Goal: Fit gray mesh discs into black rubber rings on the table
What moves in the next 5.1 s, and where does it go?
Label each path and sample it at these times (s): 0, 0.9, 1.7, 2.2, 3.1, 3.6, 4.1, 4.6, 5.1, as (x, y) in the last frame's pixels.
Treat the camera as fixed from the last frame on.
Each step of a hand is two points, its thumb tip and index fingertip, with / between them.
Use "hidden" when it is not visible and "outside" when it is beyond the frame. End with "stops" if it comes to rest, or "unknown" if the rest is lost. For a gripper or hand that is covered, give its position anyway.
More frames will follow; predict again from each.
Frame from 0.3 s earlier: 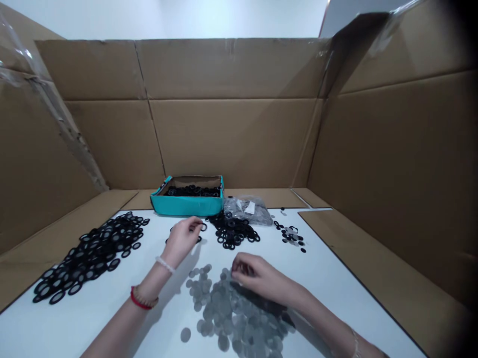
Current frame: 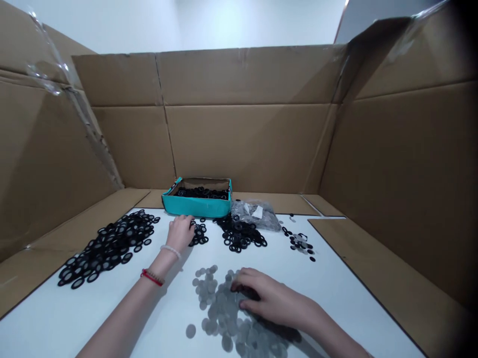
left hand: (195, 225)/(197, 223) (241, 249)/(241, 253) (246, 250)/(243, 252) (240, 254)/(243, 255) (239, 254)/(242, 256) (242, 255)/(244, 254) (244, 253)/(243, 250) (244, 249)/(244, 250) (245, 251)/(244, 254)
right hand: (243, 307)/(234, 296) (244, 260)/(242, 261) (245, 250)/(250, 262) (245, 257)/(252, 264) (246, 258)/(252, 268) (245, 256)/(251, 266) (245, 257)/(249, 265) (247, 252)/(252, 263) (247, 250)/(253, 264)

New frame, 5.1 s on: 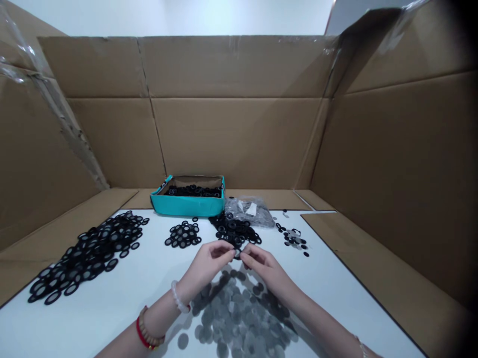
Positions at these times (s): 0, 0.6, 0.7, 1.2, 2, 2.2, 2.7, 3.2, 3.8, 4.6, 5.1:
black rubber ring: (237, 253) (235, 256) (235, 256) (188, 220) hidden hidden hidden hidden hidden hidden hidden
gray mesh disc: (237, 253) (235, 256) (235, 256) (188, 220) hidden hidden hidden hidden hidden hidden hidden
black rubber ring: hidden hidden hidden hidden (218, 224) (232, 246) (236, 255) (231, 249) (232, 253) (234, 255) (236, 254)
gray mesh disc: hidden hidden hidden hidden (232, 289) (239, 256) stops
left hand: (239, 252)/(238, 254) (241, 255)/(237, 264) (238, 252)/(234, 260) (193, 223)/(193, 224) (219, 225)/(220, 229) (231, 243)/(231, 250) (238, 259)/(238, 259) (239, 255)/(235, 258) (236, 258)/(233, 259) (238, 254)/(234, 255) (238, 252)/(237, 252)
right hand: (241, 251)/(248, 265) (238, 255)/(243, 269) (238, 255)/(244, 268) (240, 318)/(230, 300) (236, 290)/(232, 294) (243, 256)/(238, 250) (238, 256)/(241, 262) (238, 254)/(239, 256) (241, 252)/(235, 248) (237, 257)/(242, 262) (239, 253)/(246, 262)

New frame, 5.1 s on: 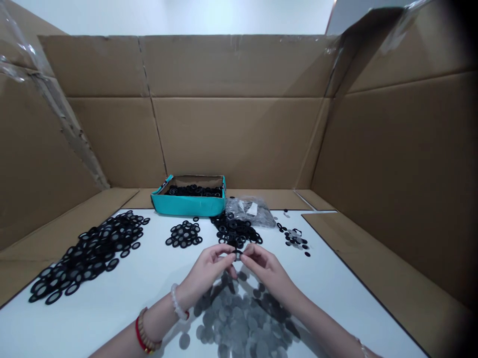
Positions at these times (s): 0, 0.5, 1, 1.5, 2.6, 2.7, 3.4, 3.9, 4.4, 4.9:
black rubber ring: (238, 255) (236, 257) (236, 257) (236, 257) (235, 262) (235, 262) (235, 260) (236, 261) (236, 268) (236, 258)
gray mesh disc: (238, 256) (236, 257) (236, 257) (236, 258) (235, 263) (235, 263) (235, 260) (236, 261) (236, 268) (236, 258)
left hand: (240, 252)/(239, 252) (240, 257)/(236, 257) (237, 258)/(237, 254) (236, 256)/(235, 258) (238, 262)/(236, 262) (237, 261)/(236, 265) (239, 258)/(238, 264) (234, 261)/(233, 267) (234, 268)/(235, 275) (237, 252)/(238, 262)
right hand: (241, 253)/(247, 262) (240, 257)/(247, 266) (238, 260)/(244, 268) (238, 261)/(240, 268) (236, 267)/(247, 278) (236, 266)/(247, 277) (238, 259)/(246, 271) (240, 261)/(246, 273) (239, 266)/(247, 280) (240, 259)/(249, 272)

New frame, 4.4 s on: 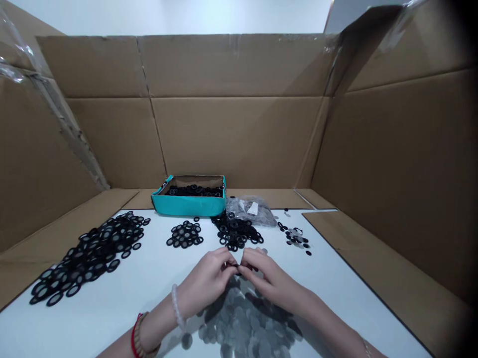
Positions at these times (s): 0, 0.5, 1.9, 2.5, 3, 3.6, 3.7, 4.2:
black rubber ring: (237, 267) (237, 257) (238, 257) (240, 250) (238, 256) (240, 266) (238, 266) (210, 259)
gray mesh disc: (237, 267) (237, 257) (238, 257) (240, 250) (238, 256) (240, 266) (238, 266) (210, 259)
left hand: (235, 268)/(236, 274) (238, 251)/(239, 262) (237, 254)/(240, 265) (236, 252)/(242, 244) (239, 254)/(237, 259) (238, 268)/(239, 276) (237, 271)/(238, 278) (205, 254)/(213, 256)
right hand: (240, 265)/(249, 279) (241, 258)/(250, 271) (245, 251)/(250, 273) (244, 253)/(248, 260) (242, 258)/(248, 274) (240, 268)/(250, 289) (240, 272)/(250, 294) (232, 292)/(238, 307)

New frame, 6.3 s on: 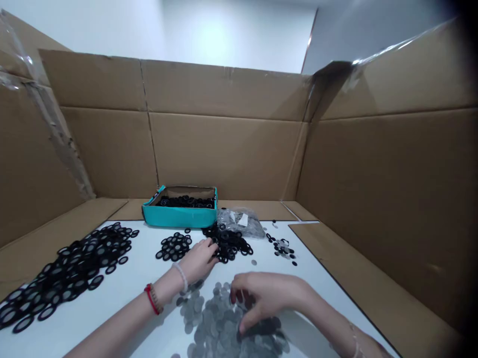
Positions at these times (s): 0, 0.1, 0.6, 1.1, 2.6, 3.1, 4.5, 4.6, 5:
black rubber ring: hidden hidden (214, 245) (214, 247) (223, 276) (222, 275) (223, 276) stops
gray mesh disc: hidden hidden hidden (230, 290) (224, 277) stops
left hand: (217, 258)/(218, 256) (217, 257)/(219, 259) (214, 250)/(220, 245) (212, 249)/(218, 247) (228, 281)/(226, 269) (226, 281)/(222, 271) (227, 276)/(224, 269) (227, 281)/(226, 270) (223, 278)/(225, 271)
right hand: (245, 332)/(237, 306) (242, 336)/(232, 312) (238, 323)/(232, 313) (236, 287)/(229, 293) (226, 276)/(231, 286) (226, 276)/(235, 286) (227, 282)/(233, 293) (224, 284)/(233, 295) (228, 281)/(236, 296)

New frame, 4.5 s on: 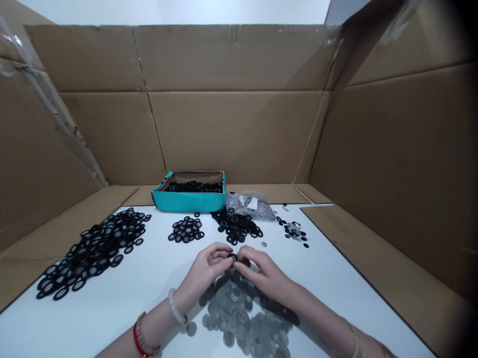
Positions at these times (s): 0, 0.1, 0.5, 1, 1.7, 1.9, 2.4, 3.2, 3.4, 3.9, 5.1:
left hand: (237, 258)/(234, 251) (237, 262)/(236, 252) (232, 259)/(234, 253) (235, 262)/(236, 255) (238, 268)/(232, 256) (238, 268)/(229, 259) (231, 254)/(233, 256) (236, 263)/(232, 259) (238, 268)/(236, 264) (239, 267)/(234, 261) (237, 262)/(235, 258)

